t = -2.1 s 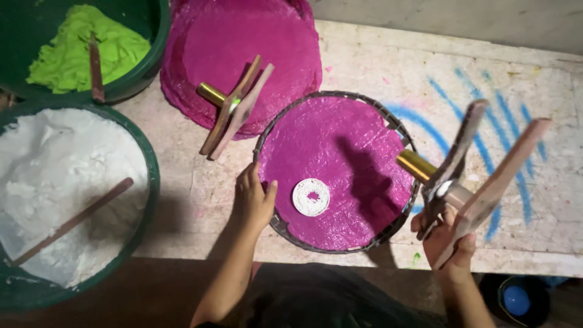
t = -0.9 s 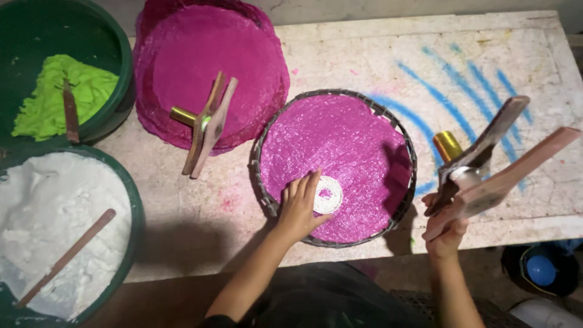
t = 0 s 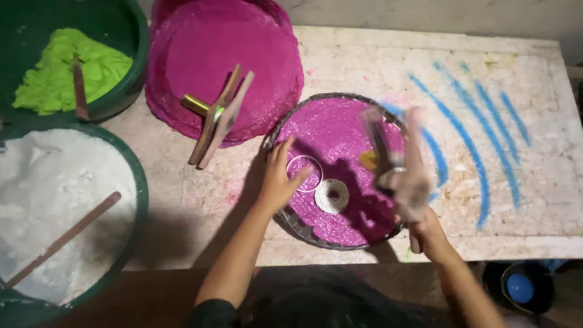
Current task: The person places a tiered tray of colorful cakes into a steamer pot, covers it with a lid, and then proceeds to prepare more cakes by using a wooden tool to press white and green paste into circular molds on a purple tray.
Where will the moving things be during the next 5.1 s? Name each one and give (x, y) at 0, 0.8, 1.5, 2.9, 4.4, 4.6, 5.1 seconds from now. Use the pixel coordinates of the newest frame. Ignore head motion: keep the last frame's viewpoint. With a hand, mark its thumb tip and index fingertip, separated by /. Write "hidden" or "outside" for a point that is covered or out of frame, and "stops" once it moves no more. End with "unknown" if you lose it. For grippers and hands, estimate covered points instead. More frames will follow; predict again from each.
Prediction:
wooden press with brass nozzle: (401, 180) (291, 163) (290, 162) (346, 145) (316, 115) (362, 105) (417, 146)
thin white ring mold: (304, 173) hidden hidden (297, 137) (297, 137) (297, 136) (307, 134)
left hand: (312, 169)/(296, 135) (210, 130)/(220, 135) (205, 124)/(224, 128) (283, 105)/(291, 85) (246, 89)/(269, 91) (302, 118)/(291, 102) (324, 138)/(320, 126)
right hand: (425, 221)/(397, 205) (314, 163)/(331, 184) (313, 163)/(324, 172) (387, 155)/(379, 183) (347, 115)/(360, 132) (392, 112)/(390, 139) (438, 169)/(410, 185)

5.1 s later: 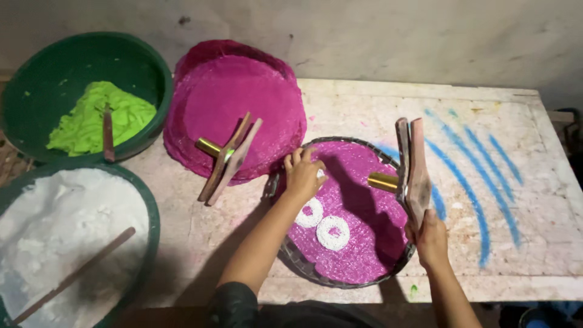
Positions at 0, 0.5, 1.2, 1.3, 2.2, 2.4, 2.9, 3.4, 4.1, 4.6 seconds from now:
wooden press with brass nozzle: (412, 188) (434, 203) (432, 204) (430, 207) outside outside (53, 271) outside outside (22, 243)
thin white ring mold: (311, 177) (309, 178) (309, 173) (311, 172) (323, 145) stops
long wooden spatula for white paste: (75, 275) (75, 275) (75, 275) (75, 275) (75, 275) (75, 275) (75, 275) (36, 265) (53, 269) (14, 238)
left hand: (326, 180)/(323, 170) (318, 171)/(320, 169) (323, 188)/(305, 157) (326, 187)/(308, 155) (366, 326)/(373, 321) (299, 324)/(310, 303) (68, 309)/(90, 293) outside outside (31, 250)/(12, 227)
right hand: (432, 209)/(409, 225) (452, 229)/(423, 241) (450, 230)/(422, 242) (448, 233)/(422, 243) outside/(415, 318) outside/(387, 324) (83, 169)/(28, 184) (56, 249)/(50, 242) (62, 268)/(34, 284) (26, 239)/(28, 236)

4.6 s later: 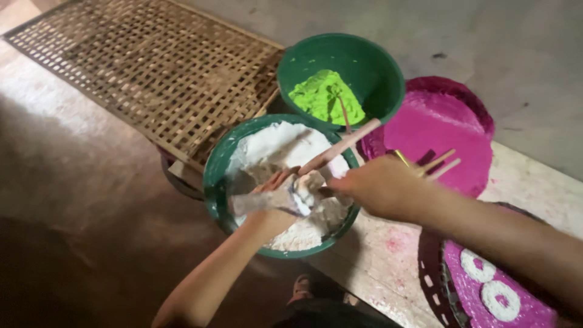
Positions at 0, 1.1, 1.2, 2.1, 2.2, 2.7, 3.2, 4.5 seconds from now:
wooden press with brass nozzle: (299, 187) (296, 178) (306, 179) (280, 146) (288, 146) (277, 116) (510, 316) outside
round woven tray with purple liner: (506, 273) (506, 273) (506, 273) (506, 273) (506, 273) (506, 273) (506, 273) (510, 314)
long wooden spatula for white paste: (330, 190) (349, 185) (335, 184) (325, 180) (327, 173) (308, 220) stops
left hand: (301, 196)/(299, 172) (303, 189)/(299, 164) (312, 192)/(308, 165) (295, 164)/(282, 134) (295, 167)/(285, 137) (281, 155)/(283, 154) (463, 314)/(471, 293) (453, 238)/(455, 233)
right hand: (349, 198)/(337, 193) (391, 202)/(383, 195) (368, 203)/(363, 192) (341, 195)/(332, 175) (335, 189)/(328, 169) (349, 209)/(346, 166) outside outside

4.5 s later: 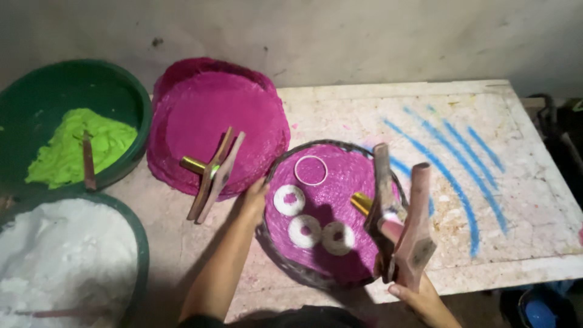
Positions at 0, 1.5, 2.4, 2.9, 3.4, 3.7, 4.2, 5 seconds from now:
wooden press with brass nozzle: (397, 231) (309, 226) (277, 203) (283, 191) (311, 205) (359, 187) (382, 184) (281, 168)
round woven tray with purple liner: (332, 213) (312, 203) stops
thin white ring mold: (311, 170) (311, 170) (311, 170) (311, 170) (311, 170) (286, 215) (291, 180) (282, 184)
left hand: (269, 184)/(272, 177) (231, 195)/(244, 183) (202, 175)/(212, 176) (214, 163)/(226, 166) (243, 176)/(261, 168) (284, 234)/(280, 189) (295, 199)/(283, 153) (203, 143)/(222, 148)
right hand: (394, 288)/(397, 256) (351, 232)/(347, 263) (297, 204)/(314, 222) (302, 198)/(320, 215) (343, 207)/(348, 221) (394, 201)/(370, 221) (415, 203)/(379, 203) (298, 171)/(315, 190)

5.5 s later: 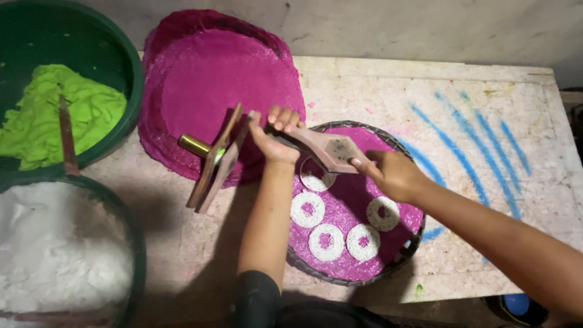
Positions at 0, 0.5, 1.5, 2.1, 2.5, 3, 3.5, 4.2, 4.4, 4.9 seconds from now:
wooden press with brass nozzle: (333, 151) (338, 168) (491, 214) outside outside outside outside outside outside outside
thin white ring mold: (317, 174) (317, 174) (362, 197) (333, 197) stops
long wooden spatula for white paste: (55, 321) (55, 321) (55, 321) (55, 321) (55, 321) (55, 321) outside (48, 315) outside (9, 295)
left hand: (255, 113)/(271, 124) (271, 132)/(292, 135) (365, 223)/(360, 204) outside/(358, 313) outside outside outside outside outside (30, 299)/outside
right hand: (353, 160)/(364, 164) (369, 169)/(377, 190) (526, 251)/(471, 244) outside/(395, 314) outside outside outside (52, 319)/outside outside (15, 310)/outside

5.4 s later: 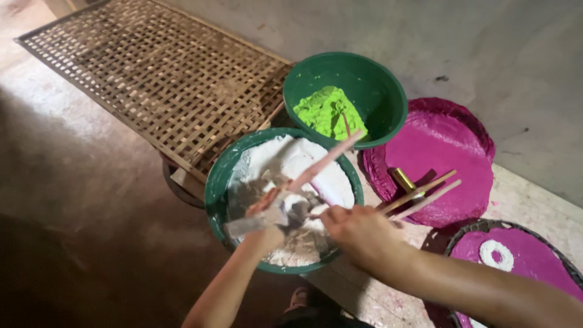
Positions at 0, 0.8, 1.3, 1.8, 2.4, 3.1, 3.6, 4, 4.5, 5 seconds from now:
wooden press with brass nozzle: (291, 200) (271, 169) (364, 212) outside outside outside outside outside outside outside
long wooden spatula for white paste: (315, 216) (305, 209) (280, 243) (280, 243) (280, 243) (280, 243) (280, 243) (280, 243) (280, 243) hidden
left hand: (291, 214)/(286, 185) (268, 170)/(254, 148) (338, 254)/(351, 249) outside outside (563, 282)/(582, 280) (524, 258)/(537, 264) (543, 265)/(555, 273) (544, 267)/(563, 282) outside/(548, 327)
right hand: (350, 230)/(341, 218) (321, 229)/(309, 204) (424, 219)/(387, 180) outside outside outside outside outside outside outside

